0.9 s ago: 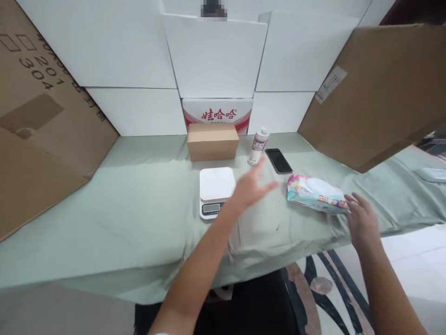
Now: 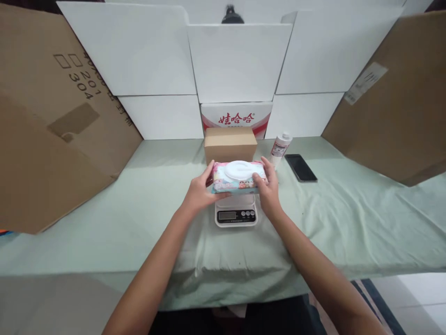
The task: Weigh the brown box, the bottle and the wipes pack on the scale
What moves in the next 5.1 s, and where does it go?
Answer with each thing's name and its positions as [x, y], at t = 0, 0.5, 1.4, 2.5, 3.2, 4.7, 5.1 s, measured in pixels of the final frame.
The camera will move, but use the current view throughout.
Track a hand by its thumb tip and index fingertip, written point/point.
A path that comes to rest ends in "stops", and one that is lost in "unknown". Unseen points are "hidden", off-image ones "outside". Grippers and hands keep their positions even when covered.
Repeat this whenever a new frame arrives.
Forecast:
colorful wet wipes pack: [238, 177] [234, 181] [234, 182] [234, 182] [301, 200] [331, 202] [331, 202]
white bottle with red label: [280, 149] [280, 149] [280, 149] [280, 149] [280, 149] [244, 163] [238, 170]
left hand: [232, 197]/[216, 160] [222, 202]/[208, 164] [222, 200]/[212, 166] [222, 196]/[212, 166] [285, 222]/[277, 178] [200, 170]/[199, 175] [200, 170]/[198, 175]
right hand: [254, 174]/[261, 160] [264, 175]/[264, 160] [246, 192]/[250, 164] [246, 192]/[250, 164] [308, 216]/[311, 183] [237, 186]/[237, 171] [239, 184]/[238, 164]

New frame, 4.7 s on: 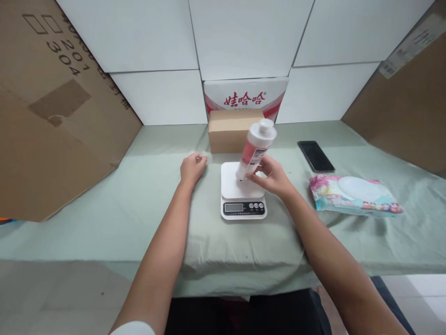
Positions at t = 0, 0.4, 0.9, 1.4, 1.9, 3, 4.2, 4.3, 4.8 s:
white bottle with red label: [254, 150] [247, 158] [247, 157] [265, 143] [297, 138] [305, 137] stops
small brown cardboard box: [233, 131] [233, 131] [233, 131] [233, 131] [233, 131] [238, 136] [249, 163] [249, 163] [247, 136]
left hand: [205, 158]/[203, 164] [205, 158]/[203, 163] [205, 157]/[203, 163] [205, 158]/[203, 164] [205, 158]/[204, 153] [218, 155]/[213, 138] [212, 196]/[202, 174] [210, 195]/[200, 172] [204, 169]/[206, 150]
right hand: [247, 176]/[246, 159] [248, 174]/[248, 151] [267, 158]/[267, 145] [252, 163]/[258, 155] [281, 150]/[293, 145] [263, 148]/[260, 134] [280, 190]/[291, 167] [283, 188]/[294, 165] [290, 164]/[297, 132]

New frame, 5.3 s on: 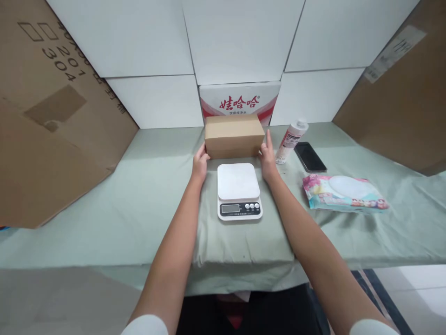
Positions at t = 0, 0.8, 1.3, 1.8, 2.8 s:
white bottle with red label: [291, 140] [291, 140] [290, 138] [233, 160] [253, 149]
left hand: [210, 157]/[212, 138] [213, 155]/[210, 139] [211, 154]/[203, 138] stops
right hand: [262, 144]/[266, 127] [257, 149]/[259, 136] [273, 153]/[280, 151] [234, 183]/[234, 173] [244, 167]/[249, 159]

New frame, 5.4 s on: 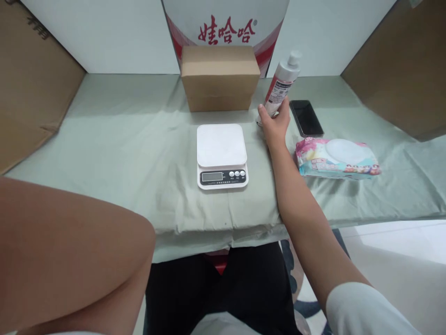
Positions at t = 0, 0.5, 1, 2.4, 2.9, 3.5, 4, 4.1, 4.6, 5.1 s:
colorful wet wipes pack: [337, 157] [337, 157] [337, 157] [297, 128] [222, 134] stops
right hand: [259, 106]/[272, 92] [258, 105]/[271, 91] [258, 108]/[272, 94] [336, 121]/[335, 103] [247, 123]/[243, 110] [279, 116]/[269, 103] [267, 120]/[257, 108] [265, 121]/[255, 109] [260, 123]/[249, 111] [243, 141]/[243, 113]

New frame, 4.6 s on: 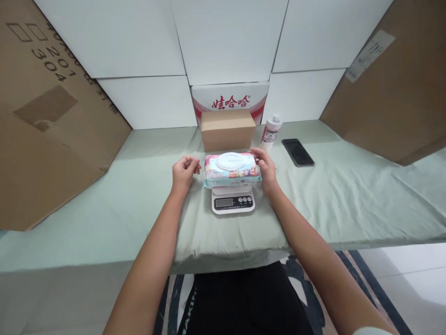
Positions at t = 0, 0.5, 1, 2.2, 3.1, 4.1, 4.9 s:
colorful wet wipes pack: [232, 169] [230, 169] [232, 169] [232, 168] [232, 168] [232, 168] [327, 191]
left hand: [201, 158]/[196, 163] [209, 185]/[209, 152] [215, 185]/[210, 153] [220, 185]/[211, 154] [220, 185]/[211, 153] [220, 184]/[211, 154] [309, 211]/[306, 169]
right hand: [258, 160]/[250, 151] [247, 173]/[245, 153] [245, 177]/[245, 152] [241, 181]/[243, 151] [241, 180]/[243, 152] [241, 180]/[243, 152] [334, 201]/[335, 172]

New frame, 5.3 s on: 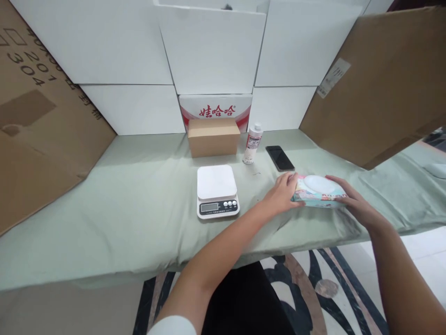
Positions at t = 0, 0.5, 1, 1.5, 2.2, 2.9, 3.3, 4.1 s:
white bottle with red label: [253, 143] [253, 143] [224, 157] [217, 158] [217, 158] [264, 141] [260, 142] [259, 143]
left hand: [307, 208]/[302, 176] [280, 267]/[277, 262] [278, 266]/[280, 263] [278, 265]/[280, 261] [278, 263]/[278, 261] [278, 264]/[274, 259] [272, 227]/[267, 228] [182, 167]/[184, 143]
right hand: [330, 196]/[327, 179] [248, 154]/[258, 144] [215, 178]/[219, 168] [214, 178]/[216, 161] [212, 178]/[215, 166] [251, 152]/[262, 146] [253, 152]/[270, 136] [230, 153]/[241, 132]

